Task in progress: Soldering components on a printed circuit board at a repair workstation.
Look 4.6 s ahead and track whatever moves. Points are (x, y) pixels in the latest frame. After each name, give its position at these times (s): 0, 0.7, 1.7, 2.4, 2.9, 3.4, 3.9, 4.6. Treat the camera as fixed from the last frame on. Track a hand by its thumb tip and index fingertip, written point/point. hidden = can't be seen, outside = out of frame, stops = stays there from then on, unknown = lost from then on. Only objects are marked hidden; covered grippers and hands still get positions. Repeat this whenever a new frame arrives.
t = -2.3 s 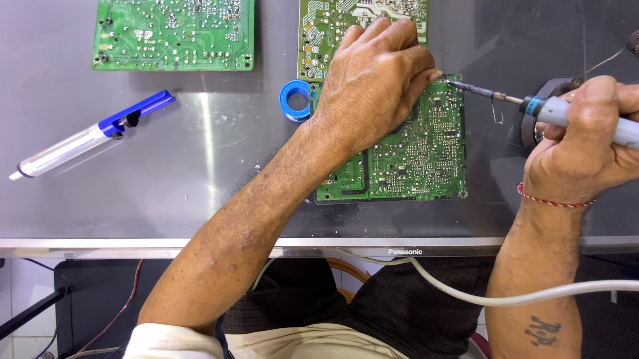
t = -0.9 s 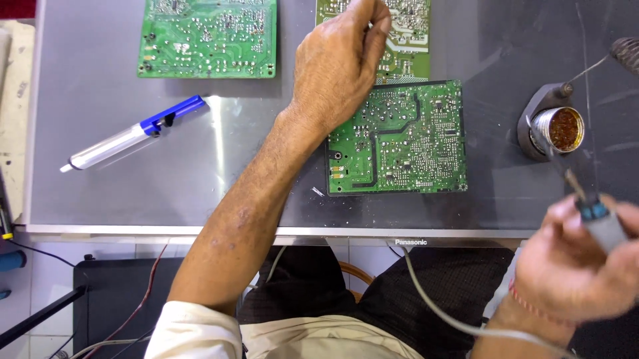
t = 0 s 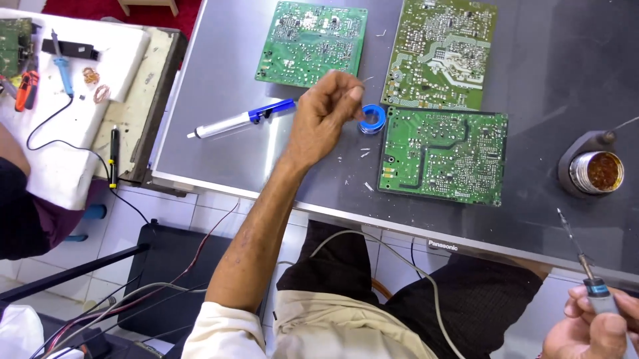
soldering iron with grey-blue handle: (596, 287) (613, 290) (569, 234) (522, 147) (509, 152) (501, 151) stops
blue spool of solder wire: (371, 119) (351, 111) (323, 158) (338, 138) stops
left hand: (357, 91)/(362, 98) (336, 153)/(340, 148) (370, 189)/(375, 177) (386, 161)/(397, 156) (396, 159)/(401, 155) stops
right hand: (609, 318)/(613, 294) outside/(632, 294) (625, 263)/(603, 234) (566, 120)/(574, 137) (546, 125)/(552, 140) (540, 125)/(543, 140) stops

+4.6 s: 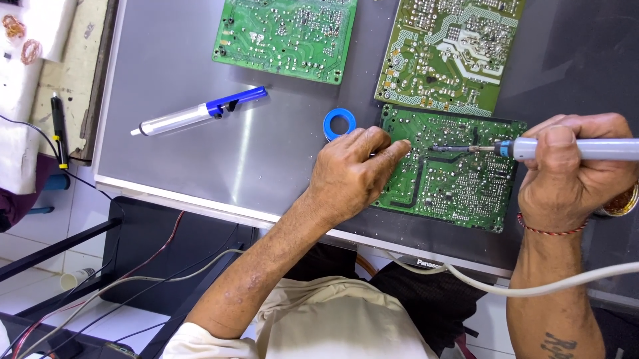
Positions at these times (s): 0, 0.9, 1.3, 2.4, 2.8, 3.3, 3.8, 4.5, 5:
right hand: (557, 122)/(559, 138) (564, 127)/(571, 144) (556, 124)/(560, 139) stops

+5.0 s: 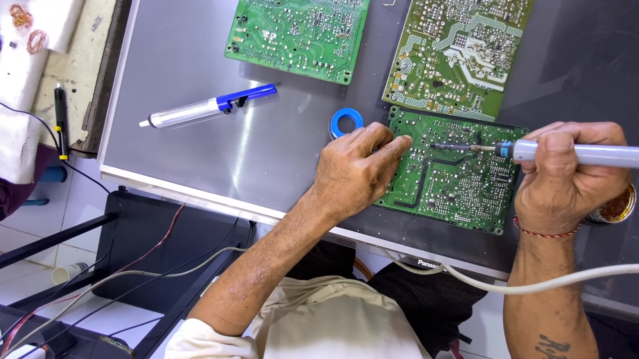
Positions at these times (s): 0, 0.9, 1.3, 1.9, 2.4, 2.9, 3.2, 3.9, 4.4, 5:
soldering iron with grey-blue handle: (512, 150) (512, 149) (511, 149) (523, 147) (534, 148) (523, 152) (518, 151) (521, 150) (527, 150) (545, 149)
right hand: (558, 129)/(564, 144) (556, 129)/(559, 142) (555, 129)/(557, 141) (574, 129)/(573, 149) (590, 127)/(579, 142) (573, 129)/(574, 154) (565, 127)/(562, 145) (572, 128)/(569, 145) (581, 128)/(576, 145) (605, 129)/(597, 142)

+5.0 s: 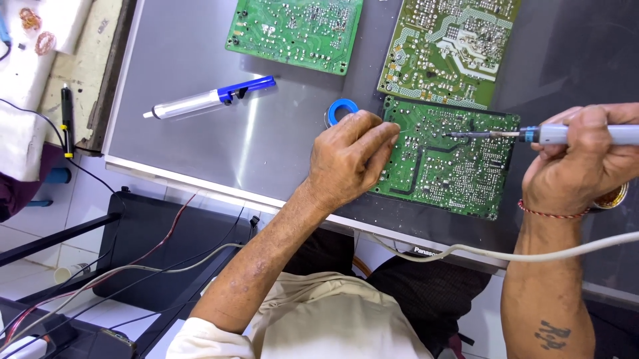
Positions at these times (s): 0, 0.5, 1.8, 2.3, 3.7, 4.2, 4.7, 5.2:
left hand: (395, 135)/(396, 129) (394, 133)/(397, 128) (425, 137)/(428, 135) (423, 139)/(428, 136) (420, 136)/(424, 132) (362, 138)/(366, 133) (377, 145)/(381, 141) (376, 144)/(379, 142)
right hand: (592, 113)/(585, 127) (573, 111)/(567, 130) (573, 112)/(574, 128) (572, 114)/(576, 128) (572, 115)/(576, 129) (575, 115)/(579, 130) (578, 117)/(578, 140) (580, 116)/(581, 138)

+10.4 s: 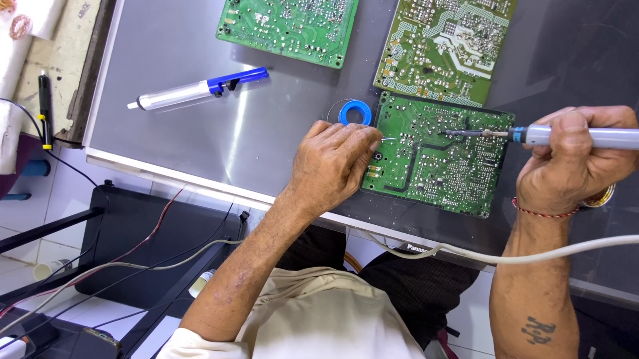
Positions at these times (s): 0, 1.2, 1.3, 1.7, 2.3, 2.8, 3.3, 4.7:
right hand: (569, 117)/(571, 133) (583, 113)/(589, 130) (574, 113)/(581, 134) (572, 112)/(578, 135) (569, 112)/(572, 131) (571, 112)/(573, 130) (572, 113)/(577, 128) (567, 115)/(571, 127)

